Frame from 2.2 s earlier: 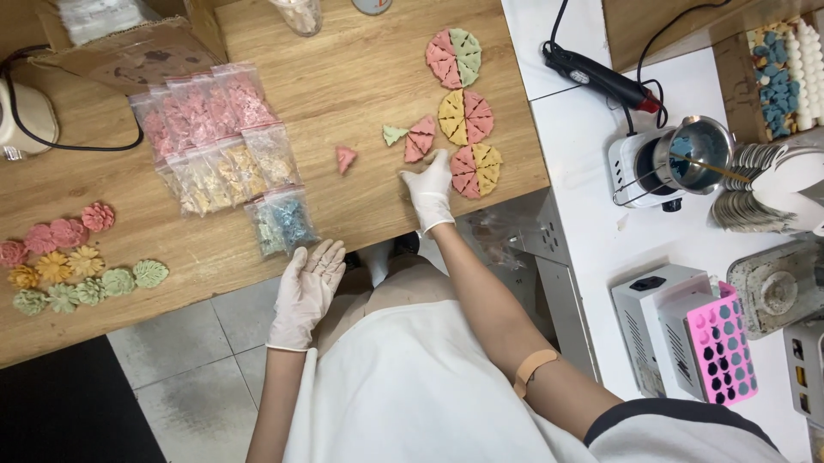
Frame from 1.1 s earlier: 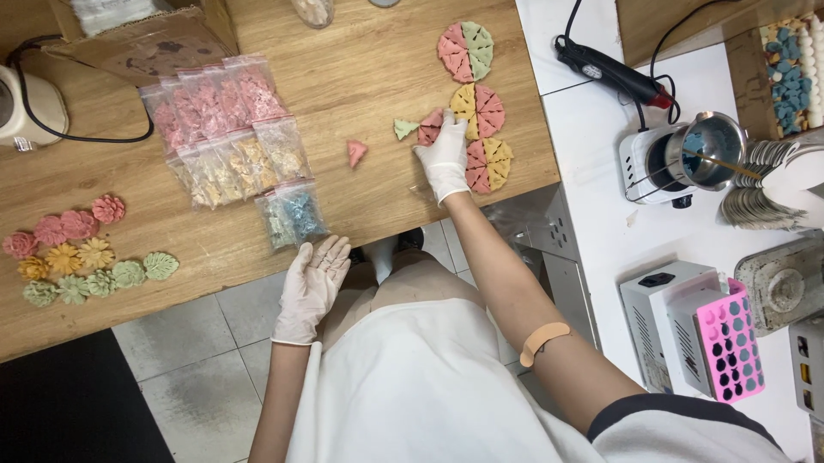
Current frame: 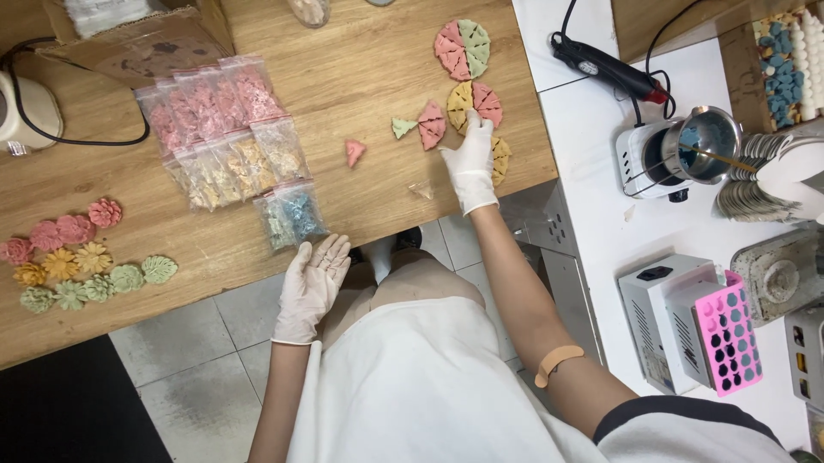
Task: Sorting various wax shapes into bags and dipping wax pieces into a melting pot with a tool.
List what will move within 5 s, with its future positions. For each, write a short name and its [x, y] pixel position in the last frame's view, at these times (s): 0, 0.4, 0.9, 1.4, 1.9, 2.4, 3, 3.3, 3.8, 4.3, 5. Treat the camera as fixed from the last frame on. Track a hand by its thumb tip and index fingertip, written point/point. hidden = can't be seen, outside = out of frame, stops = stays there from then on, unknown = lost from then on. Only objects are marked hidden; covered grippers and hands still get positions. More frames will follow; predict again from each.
small clear plastic piece: [420, 192] hidden hidden hidden hidden hidden hidden outside hidden hidden hidden
left hand: [305, 243]/[333, 238] [323, 183]/[370, 177] [533, 176]/[563, 201] [758, 151]/[740, 185] [675, 162]/[664, 158] [442, 226]/[426, 207] [770, 223]/[775, 191] outside [800, 221]/[793, 223] [763, 213]/[755, 223] [724, 214]/[726, 220]
right hand: [440, 151]/[469, 109] [429, 185]/[429, 172] [568, 266]/[575, 253] [712, 304]/[715, 290] [724, 291]/[723, 277] [665, 270]/[658, 256] [692, 286]/[692, 279] [613, 267]/[623, 270] [643, 269]/[644, 271] [749, 286]/[755, 285] [753, 240]/[761, 234]

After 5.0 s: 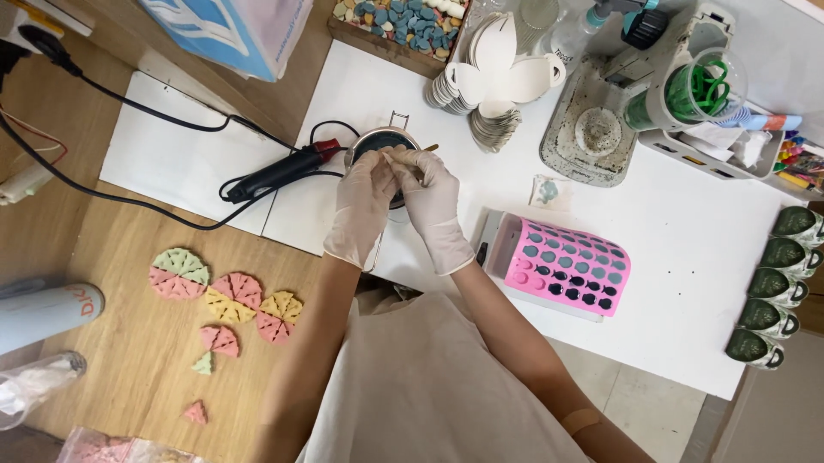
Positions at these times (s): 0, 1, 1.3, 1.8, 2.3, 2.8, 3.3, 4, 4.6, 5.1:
left hand: [371, 152]/[382, 149] [386, 129]/[403, 128] [378, 134]/[400, 134] [379, 132]/[403, 127] [381, 136]/[403, 131] [392, 132]/[401, 130] [386, 132]/[401, 129] [386, 133]/[407, 125] stops
right hand: [396, 166]/[399, 152] [411, 164]/[411, 155] [414, 155]/[417, 141] [419, 147]/[424, 137] [412, 155]/[416, 144] [408, 158]/[411, 151] [407, 158]/[411, 153] [414, 154]/[418, 145] stops

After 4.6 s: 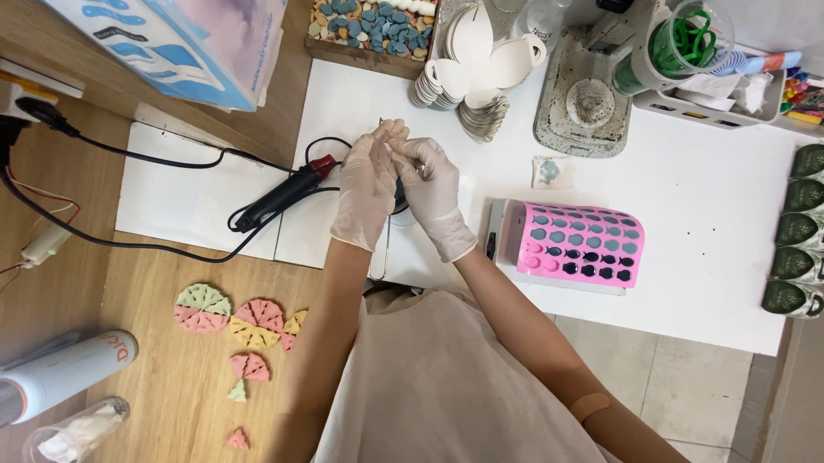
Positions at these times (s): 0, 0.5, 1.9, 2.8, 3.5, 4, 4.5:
small metal scraper tool: [418, 167] [419, 176] [399, 163] [392, 168] [413, 153] [404, 152] [409, 148]
right hand: [395, 157]/[396, 151] [397, 158]/[401, 149] [400, 168]/[395, 158] [404, 175]/[399, 166] [420, 164]/[416, 149] [403, 159]/[405, 142] [414, 152]/[410, 139]

